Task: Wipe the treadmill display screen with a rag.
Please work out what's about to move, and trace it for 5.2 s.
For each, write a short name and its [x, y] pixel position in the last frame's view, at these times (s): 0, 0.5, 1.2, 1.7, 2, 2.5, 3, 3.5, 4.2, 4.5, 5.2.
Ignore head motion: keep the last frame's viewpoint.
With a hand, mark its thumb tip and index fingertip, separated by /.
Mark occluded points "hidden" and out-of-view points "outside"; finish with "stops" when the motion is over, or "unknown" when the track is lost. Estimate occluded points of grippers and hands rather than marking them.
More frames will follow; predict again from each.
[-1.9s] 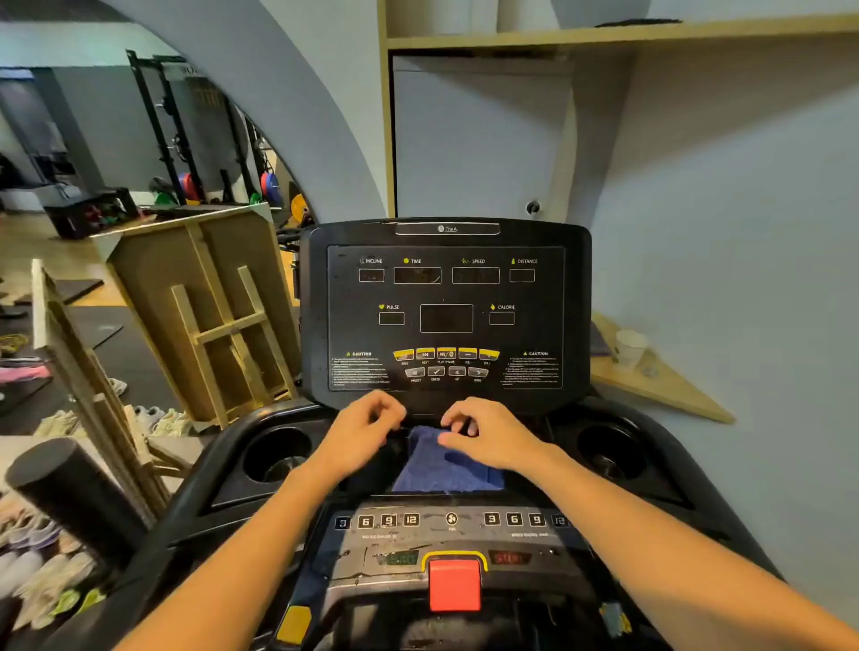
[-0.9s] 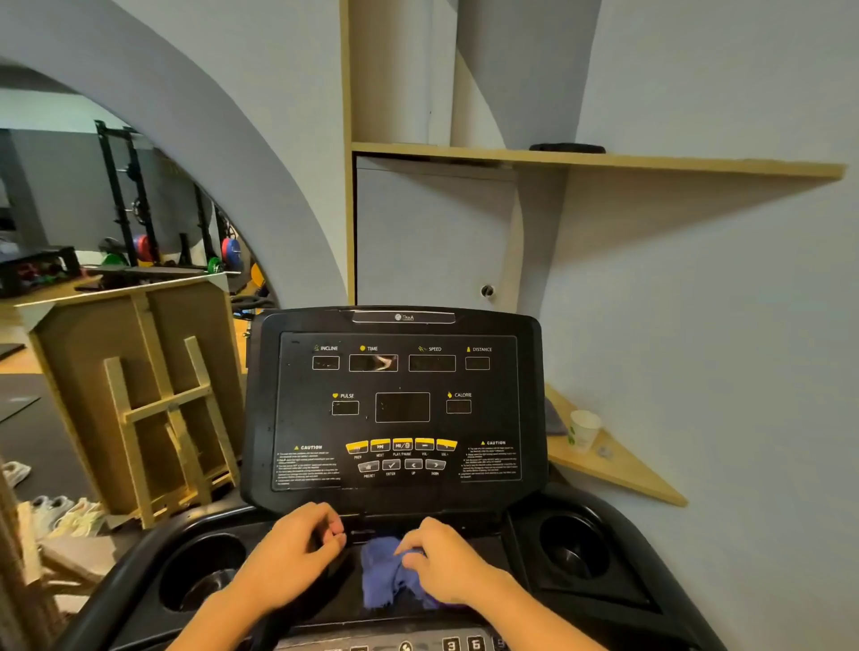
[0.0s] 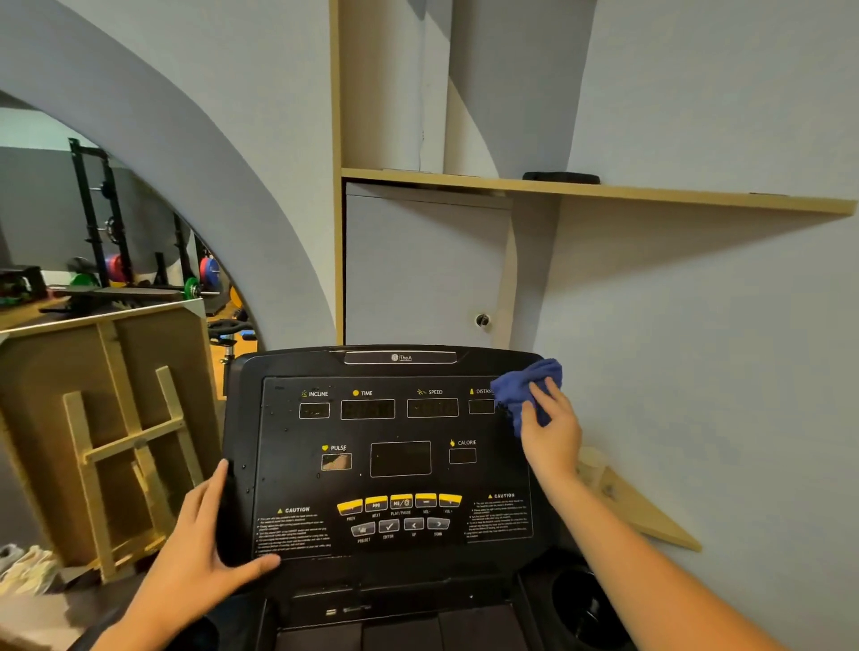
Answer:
blue rag: [526, 389] [525, 372] [491, 426] [511, 390] [463, 366] [457, 427] [480, 395] [381, 370] [420, 423] [407, 382] [314, 433]
left hand: [276, 570]/[222, 461] [274, 588]/[211, 471] stops
right hand: [524, 404]/[535, 383] [506, 391]/[528, 351] [488, 459]/[471, 416] [499, 416]/[499, 372] [442, 391]/[441, 346] [451, 462]/[429, 422] [469, 418]/[463, 374] [368, 403]/[357, 352] [424, 452]/[396, 412] [402, 411]/[387, 362] [323, 468]/[281, 433]

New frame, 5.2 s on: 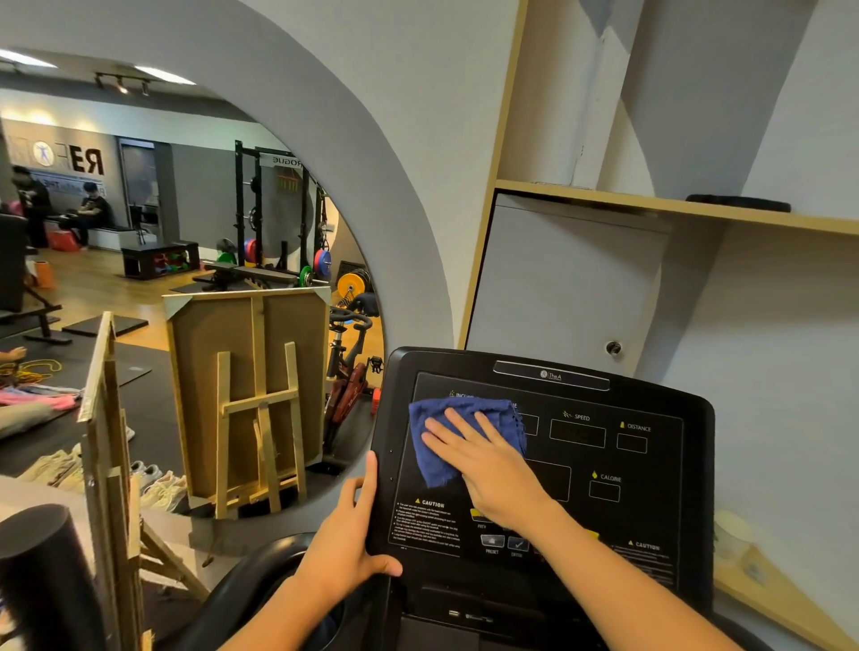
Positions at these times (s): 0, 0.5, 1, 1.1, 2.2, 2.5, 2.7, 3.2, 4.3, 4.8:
blue rag: [463, 435] [502, 402] [434, 384] [426, 399] [443, 432] [412, 488] [419, 528] [487, 532] [495, 561] [590, 493]
left hand: [413, 571]/[366, 451] [410, 568]/[366, 451] [411, 570]/[367, 452] [411, 569]/[367, 453] [398, 571]/[361, 469] [352, 502]/[343, 442] [378, 440]/[374, 382] [404, 419]/[392, 376] stops
right hand: [460, 470]/[430, 428] [492, 434]/[474, 386] [420, 418]/[397, 369] [418, 429]/[389, 384] [435, 466]/[405, 416] [415, 520]/[372, 484] [431, 563]/[381, 535] [505, 576]/[459, 532] [496, 608]/[465, 563] [584, 521]/[560, 475]

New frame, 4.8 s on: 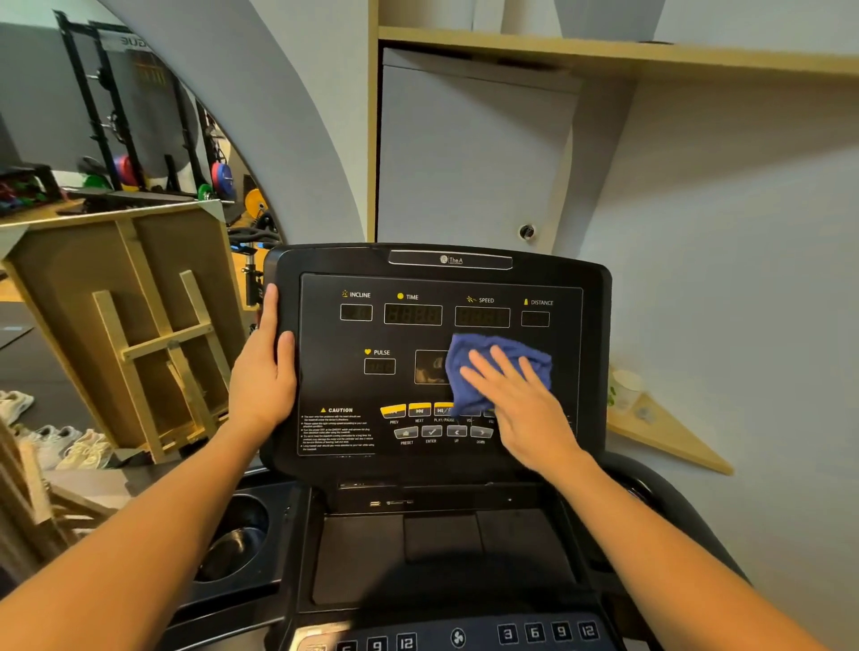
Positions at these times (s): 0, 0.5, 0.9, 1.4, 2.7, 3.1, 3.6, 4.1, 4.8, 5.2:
blue rag: [497, 372] [419, 384] [474, 446] [547, 412] [541, 449] [560, 427] [574, 340] [576, 291] [497, 272] [453, 265]
right hand: [493, 399]/[467, 359] [407, 422]/[381, 383] [471, 482]/[447, 450] [548, 433]/[527, 395] [547, 481]/[519, 444] [553, 453]/[546, 413] [558, 359]/[578, 321] [550, 306]/[574, 271] [470, 287]/[487, 250] [426, 285]/[437, 245]

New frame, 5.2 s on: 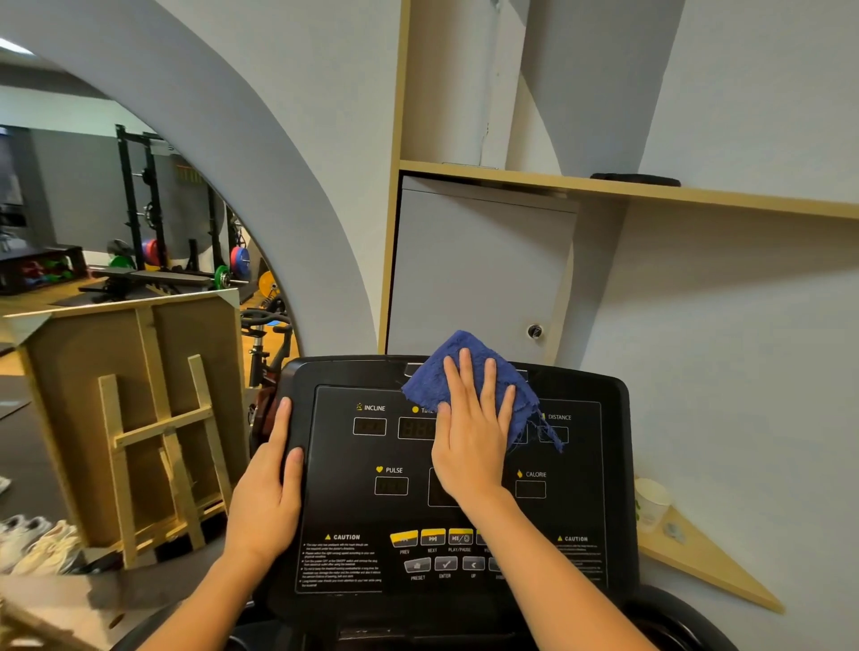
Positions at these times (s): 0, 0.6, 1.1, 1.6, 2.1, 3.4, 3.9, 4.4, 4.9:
blue rag: [470, 380] [393, 375] [322, 404] [311, 488] [313, 559] [471, 601] [544, 593] [558, 548] [564, 456]
left hand: [303, 447]/[283, 401] [288, 449]/[278, 403] [218, 372]/[231, 347] [312, 357]/[324, 338] [315, 362]/[319, 358] [317, 365]/[317, 354] stops
right hand: [443, 400]/[454, 358] [361, 406]/[364, 354] [294, 448]/[276, 397] [283, 540]/[262, 485] [293, 616]/[268, 556] [487, 642]/[452, 595] [556, 632]/[526, 583] [557, 580]/[544, 528] [558, 483]/[549, 435]

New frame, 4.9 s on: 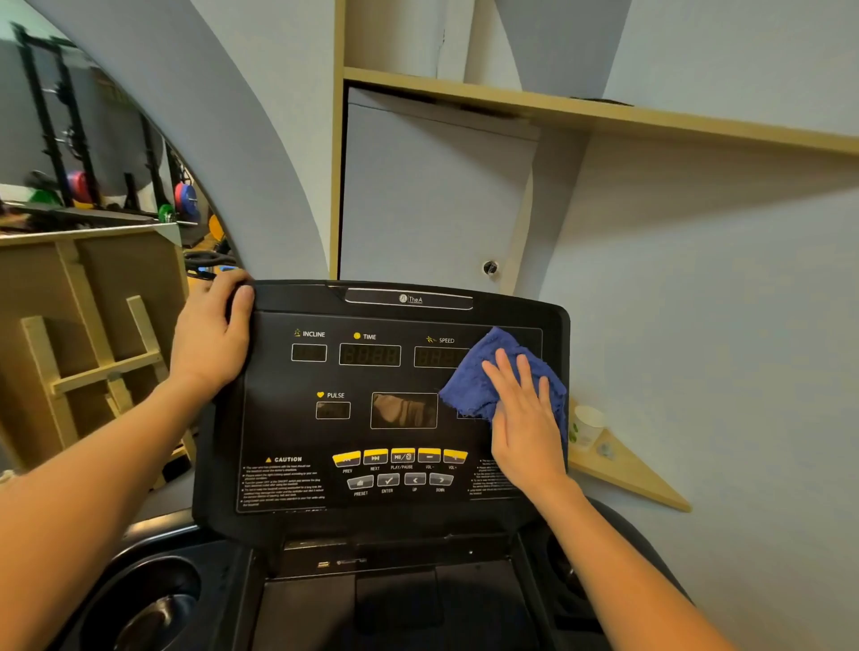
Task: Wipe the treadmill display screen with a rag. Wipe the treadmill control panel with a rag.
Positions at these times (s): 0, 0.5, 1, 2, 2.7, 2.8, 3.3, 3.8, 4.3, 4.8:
blue rag: [503, 378] [490, 350] [415, 341] [313, 420] [422, 471] [445, 458] [426, 381] [354, 443] [390, 482] [629, 588]
left hand: [245, 287]/[249, 274] [245, 287]/[251, 276] [245, 287]/[250, 276] [244, 286]/[248, 275] [246, 288]/[248, 273] [246, 287]/[248, 272] [246, 289]/[248, 274] [246, 289]/[249, 276] [237, 285]/[243, 276] [109, 374]/[141, 352]
right hand: [496, 404]/[491, 360] [468, 376]/[472, 329] [396, 367]/[399, 318] [287, 456]/[278, 412] [422, 504]/[403, 457] [440, 488]/[424, 443] [404, 407]/[401, 364] [351, 485]/[319, 440] [414, 497]/[393, 462] [652, 575]/[648, 569]

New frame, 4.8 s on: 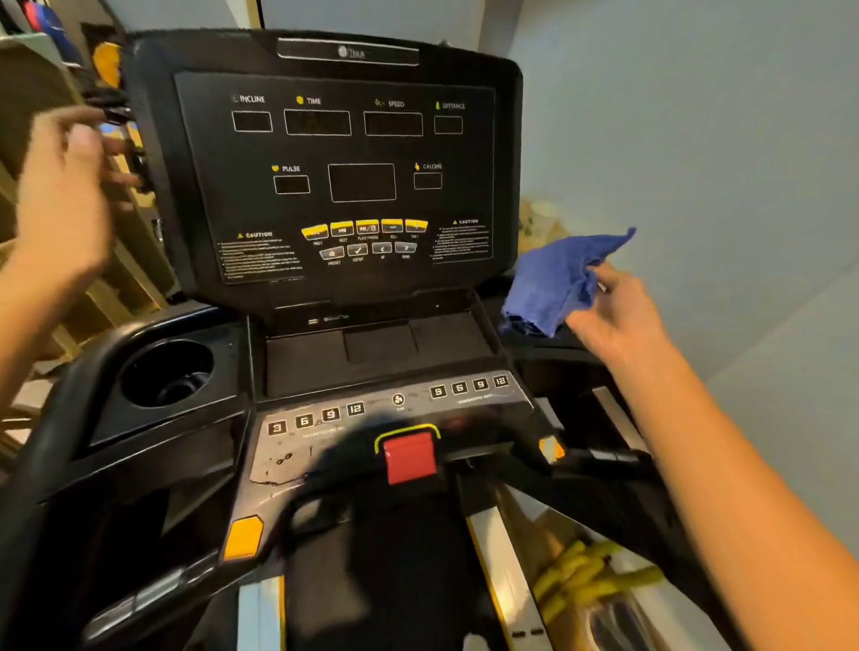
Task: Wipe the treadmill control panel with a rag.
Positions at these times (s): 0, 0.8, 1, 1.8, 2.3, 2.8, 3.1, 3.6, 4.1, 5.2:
blue rag: [557, 281] [638, 353] [633, 368] [512, 410] [493, 419] [496, 381] [470, 389] [492, 419] [453, 390] [367, 411]
left hand: [40, 125]/[66, 119] [182, 332]/[211, 300] [195, 377]/[207, 344] [305, 499]/[237, 444] [306, 498]/[236, 444] stops
right hand: [576, 271]/[572, 259] [653, 334]/[679, 339] [653, 351]/[665, 350] [490, 427]/[500, 380] [469, 446]/[453, 405] [488, 396]/[486, 362] [436, 411]/[424, 376] [479, 443]/[460, 411] [417, 402]/[407, 369] [336, 429]/[318, 394]

